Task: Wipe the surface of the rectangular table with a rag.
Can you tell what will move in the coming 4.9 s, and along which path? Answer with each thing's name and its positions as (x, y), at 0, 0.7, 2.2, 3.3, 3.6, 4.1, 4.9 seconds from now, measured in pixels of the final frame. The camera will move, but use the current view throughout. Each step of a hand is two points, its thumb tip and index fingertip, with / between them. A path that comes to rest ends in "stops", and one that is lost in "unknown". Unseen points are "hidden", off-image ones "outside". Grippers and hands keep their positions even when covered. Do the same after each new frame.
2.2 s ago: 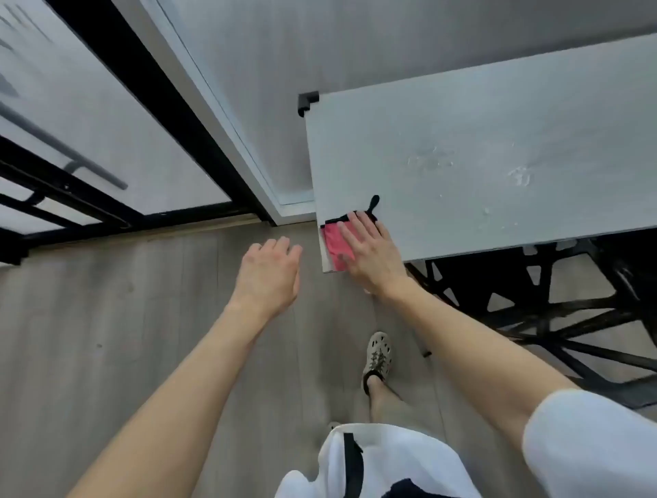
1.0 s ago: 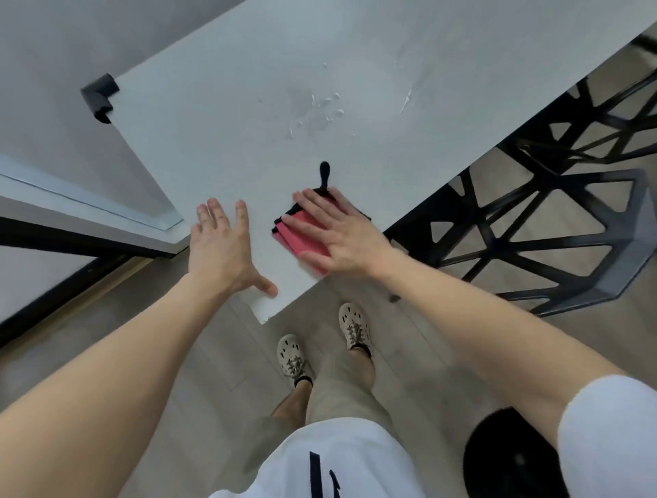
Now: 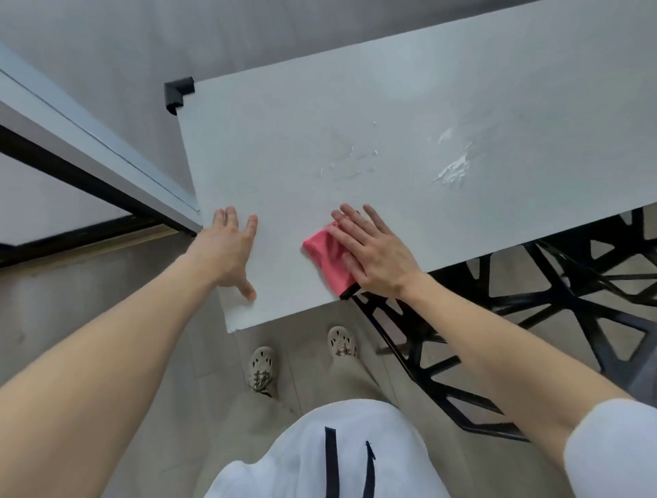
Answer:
pink rag with black trim: (338, 257) (356, 166) (306, 138) (368, 70) (273, 91) (231, 103) (244, 138)
left hand: (264, 302)/(248, 212) (277, 246)/(256, 157) (215, 170)/(224, 89) (215, 168)/(225, 87) (211, 170)/(214, 93) (227, 194)/(195, 134) (226, 190)/(195, 129)
right hand: (344, 253)/(333, 221) (334, 179)/(351, 145) (285, 152)/(294, 114) (344, 64)/(371, 45) (258, 104)/(255, 74) (210, 118)/(209, 87) (231, 156)/(222, 118)

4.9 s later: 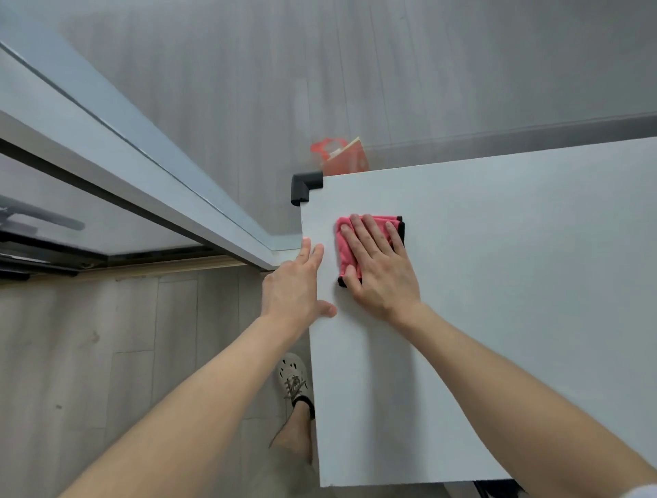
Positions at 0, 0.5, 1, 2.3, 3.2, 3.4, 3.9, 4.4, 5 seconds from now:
pink rag with black trim: (369, 247) (388, 305) (331, 229) (337, 357) (354, 419) (463, 456) (595, 419) (539, 415) (582, 393)
left hand: (341, 304)/(320, 232) (307, 271)/(303, 233) (297, 204)/(314, 170) (303, 265)/(336, 251) (332, 291)/(350, 267) (344, 338)/(363, 312) (359, 378)/(388, 309) (357, 380)/(387, 307) (370, 313)/(404, 261)
right hand: (351, 264)/(349, 221) (365, 317)/(372, 274) (310, 240)/(325, 202) (313, 326)/(359, 326) (326, 398)/(371, 383) (434, 421)/(489, 425) (549, 396)/(602, 372) (498, 398)/(545, 368) (544, 368)/(602, 354)

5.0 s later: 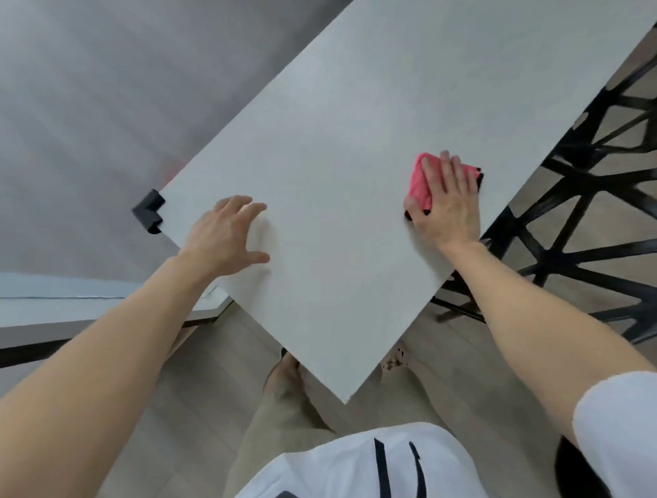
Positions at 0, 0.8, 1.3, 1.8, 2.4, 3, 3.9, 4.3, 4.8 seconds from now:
pink rag with black trim: (441, 188) (301, 215) (303, 186) (326, 169) (289, 130) (303, 96) (342, 126) (467, 183) (517, 153)
left hand: (273, 258)/(266, 202) (272, 248)/(273, 172) (264, 233)/(271, 171) (265, 214)/(260, 129) (268, 209)/(261, 123) (267, 212)/(261, 120) (260, 216)/(258, 126) (309, 189)/(302, 137) (396, 176)/(386, 97)
right hand: (411, 193)/(432, 154) (275, 228)/(279, 188) (272, 193)/(286, 156) (298, 172)/(327, 139) (264, 139)/(269, 105) (292, 112)/(282, 84) (308, 132)/(327, 100) (436, 166)/(474, 147) (487, 141)/(521, 115)

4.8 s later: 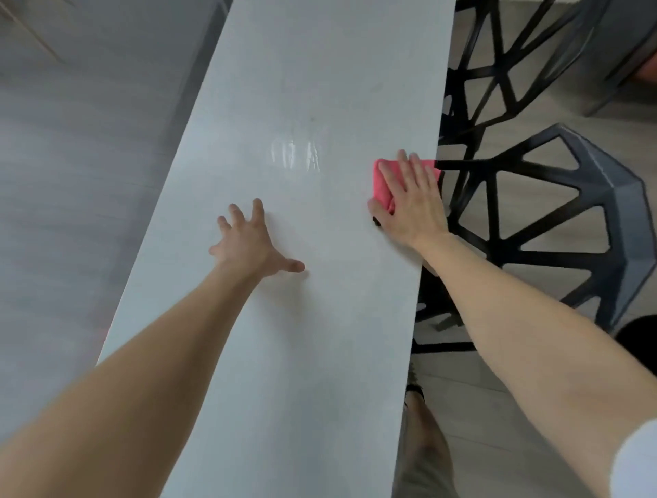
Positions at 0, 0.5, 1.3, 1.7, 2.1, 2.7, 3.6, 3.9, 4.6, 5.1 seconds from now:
pink rag with black trim: (406, 192) (376, 120) (313, 201) (307, 186) (327, 112) (241, 183) (192, 190) (236, 102) (311, 212) (362, 191)
left hand: (309, 272)/(260, 203) (309, 274)/(259, 202) (309, 271)/(257, 196) (312, 270)/(259, 197) (280, 245)/(212, 191) (278, 234)/(188, 207) (276, 234)/(188, 210) (276, 235)/(188, 209) (276, 236)/(191, 210) (308, 188)/(294, 175)
right hand: (373, 195)/(389, 157) (351, 131)/(348, 98) (316, 229)/(283, 204) (290, 206)/(275, 175) (300, 119)/(307, 93) (236, 204)/(214, 176) (194, 208)/(167, 199) (214, 111)/(209, 88) (314, 229)/(283, 207) (361, 212)/(333, 184)

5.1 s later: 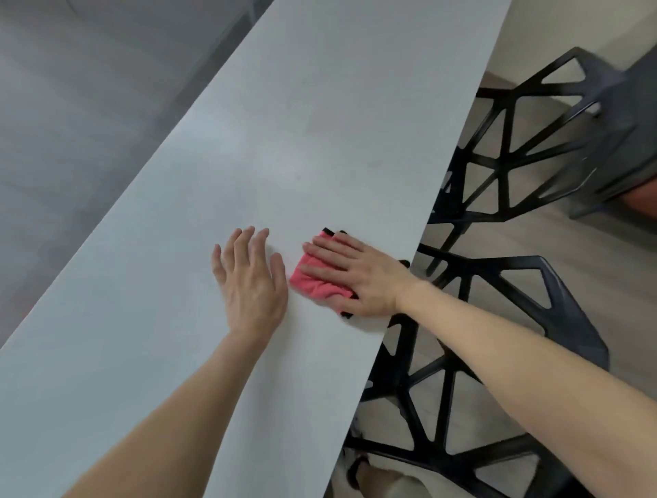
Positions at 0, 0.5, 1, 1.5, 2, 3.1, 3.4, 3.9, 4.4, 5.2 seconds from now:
pink rag with black trim: (331, 272) (383, 212) (393, 160) (395, 123) (363, 88) (300, 111) (269, 59) (236, 101) (256, 67) (283, 114)
left hand: (273, 254)/(263, 233) (337, 221)/(309, 212) (342, 223)/(308, 212) (343, 221)/(309, 210) (342, 221)/(311, 208) (305, 190)/(276, 187) stops
right hand: (324, 293)/(301, 256) (379, 231)/(358, 196) (392, 179)/(369, 146) (385, 135)/(370, 103) (354, 96)/(343, 72) (301, 129)/(269, 110) (259, 70)/(240, 50) (229, 116)/(201, 96) (256, 93)/(254, 77) (279, 134)/(256, 116)

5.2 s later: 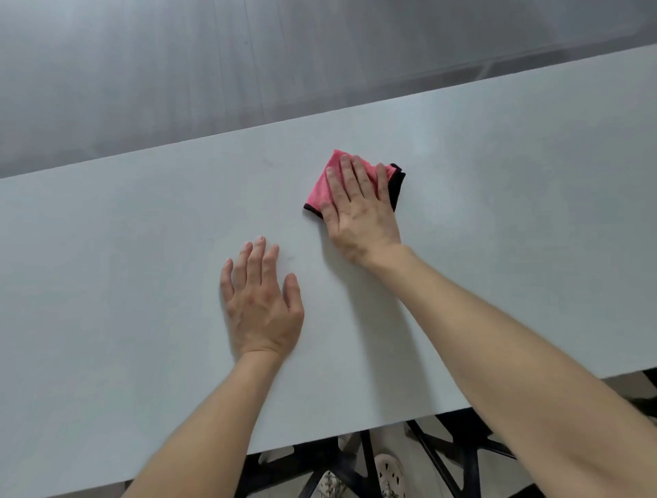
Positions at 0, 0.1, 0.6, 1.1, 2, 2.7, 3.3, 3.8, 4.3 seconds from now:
pink rag with black trim: (354, 191) (333, 222) (312, 205) (440, 135) (190, 327) (206, 387) (397, 348) (533, 320) (529, 347)
left hand: (286, 274)/(268, 246) (283, 273)/(268, 245) (282, 273)/(268, 244) (284, 274)/(270, 247) (134, 377)/(150, 347) (143, 421)/(157, 386) (356, 339)/(345, 354) (479, 332)/(462, 239) (477, 337)/(465, 237)
right hand: (325, 205)/(332, 171) (312, 246)/(305, 209) (302, 224)/(289, 195) (411, 129)/(428, 102) (151, 351)/(157, 301) (164, 404)/(173, 347) (365, 362)/(363, 309) (496, 322)/(498, 274) (494, 360)/(494, 306)

